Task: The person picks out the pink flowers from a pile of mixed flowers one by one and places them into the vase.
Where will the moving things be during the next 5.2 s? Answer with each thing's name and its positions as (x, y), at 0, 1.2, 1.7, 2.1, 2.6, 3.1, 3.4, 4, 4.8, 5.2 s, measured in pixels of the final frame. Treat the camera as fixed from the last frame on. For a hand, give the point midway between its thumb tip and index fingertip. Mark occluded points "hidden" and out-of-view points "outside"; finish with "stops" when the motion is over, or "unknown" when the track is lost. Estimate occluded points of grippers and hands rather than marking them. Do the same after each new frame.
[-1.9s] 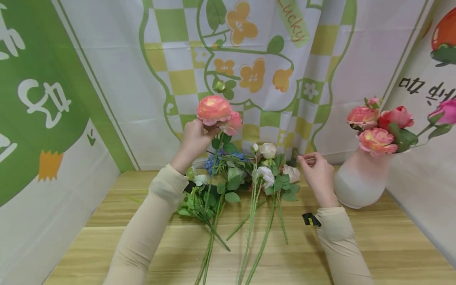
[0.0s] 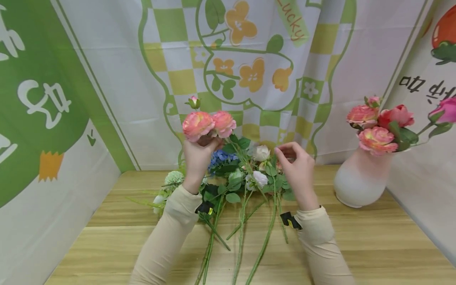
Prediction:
coral-pink peony stem with two blooms and a bud: (210, 128) (229, 146) (233, 149) (234, 150) (234, 149) (235, 150) (237, 150) (251, 143) (278, 136) (291, 132)
left hand: (211, 131) (231, 150) (235, 153) (235, 153) (234, 154) (235, 154) (236, 155) (223, 163) (203, 170) (194, 176)
right hand: (269, 149) (250, 158) (250, 162) (250, 167) (249, 169) (251, 168) (251, 167) (263, 161) (284, 153) (294, 150)

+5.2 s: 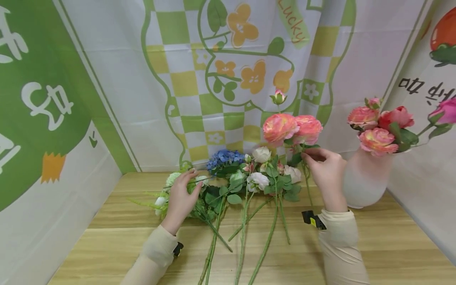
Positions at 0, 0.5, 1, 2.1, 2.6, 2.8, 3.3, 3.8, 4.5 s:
coral-pink peony stem with two blooms and a bud: (293, 133) (311, 123) (339, 108) (406, 81) (421, 71) (416, 69) (412, 64) (414, 71) (414, 74)
left hand: (196, 177) (184, 178) (176, 180) (149, 182) (143, 181) (141, 182) (139, 181) (139, 182) (135, 184)
right hand: (295, 151) (310, 142) (329, 130) (391, 107) (404, 95) (403, 92) (403, 75) (402, 84) (403, 97)

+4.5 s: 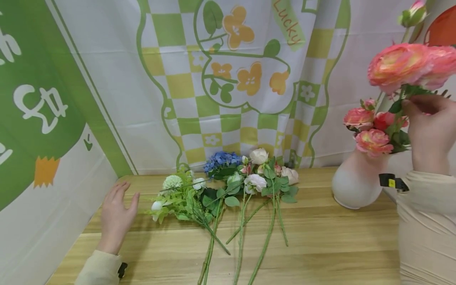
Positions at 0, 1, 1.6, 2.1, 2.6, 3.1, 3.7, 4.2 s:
coral-pink peony stem with two blooms and a bud: (408, 75) (396, 89) (396, 89) (393, 92) (391, 95) (385, 98) stops
left hand: (130, 187) (119, 189) (116, 191) (114, 192) unknown
right hand: (398, 98) (388, 113) (387, 116) (385, 119) (383, 123) (379, 126) stops

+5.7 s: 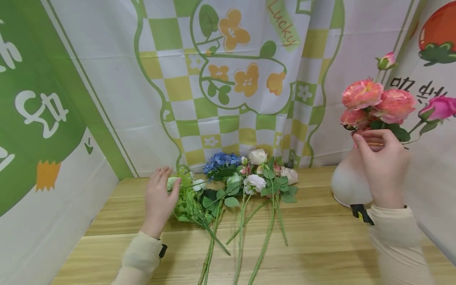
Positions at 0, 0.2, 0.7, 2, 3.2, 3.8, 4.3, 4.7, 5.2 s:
light pink single rose: hidden hidden hidden hidden (255, 176) (250, 174) (245, 164) (245, 158) (245, 155)
left hand: (172, 172) (181, 170) (199, 165) (232, 182) (225, 187) (224, 185) (219, 180) (220, 168) (224, 164)
right hand: (349, 134) (338, 136) (317, 142) (301, 147) (299, 148) (297, 149) stops

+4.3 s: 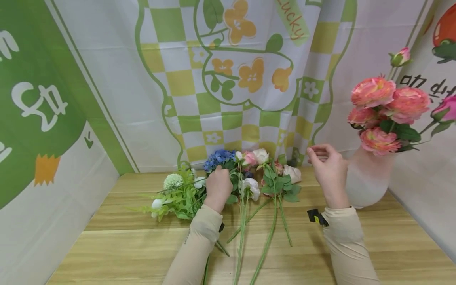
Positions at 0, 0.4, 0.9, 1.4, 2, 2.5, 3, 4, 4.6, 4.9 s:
light pink single rose: (248, 162) (247, 156) (248, 153) (236, 140) (226, 138) (216, 139) (216, 141) (226, 147) (229, 148) (232, 148)
left hand: (221, 178) (222, 166) (226, 162) (225, 155) (220, 152) (219, 149) (225, 148) (238, 154) (240, 155) (242, 155)
right hand: (301, 148) (300, 148) (300, 148) (295, 149) (287, 149) (282, 149) (266, 148) (246, 159) stops

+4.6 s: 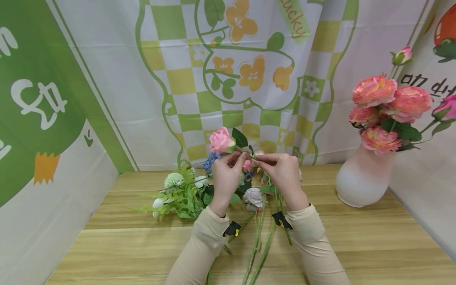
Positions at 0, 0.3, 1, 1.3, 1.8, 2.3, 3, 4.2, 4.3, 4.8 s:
light pink single rose: (230, 146) (232, 147) (253, 134) (266, 128) (282, 121) (300, 118) (327, 116) (386, 110) (393, 107) (414, 95)
left hand: (241, 153) (242, 153) (229, 152) (224, 155) (213, 159) (203, 164) (177, 174) (157, 180) (155, 180) (146, 185)
right hand: (248, 159) (249, 159) (262, 153) (269, 150) (278, 146) (291, 143) (311, 142) (363, 135) (368, 133) (388, 126)

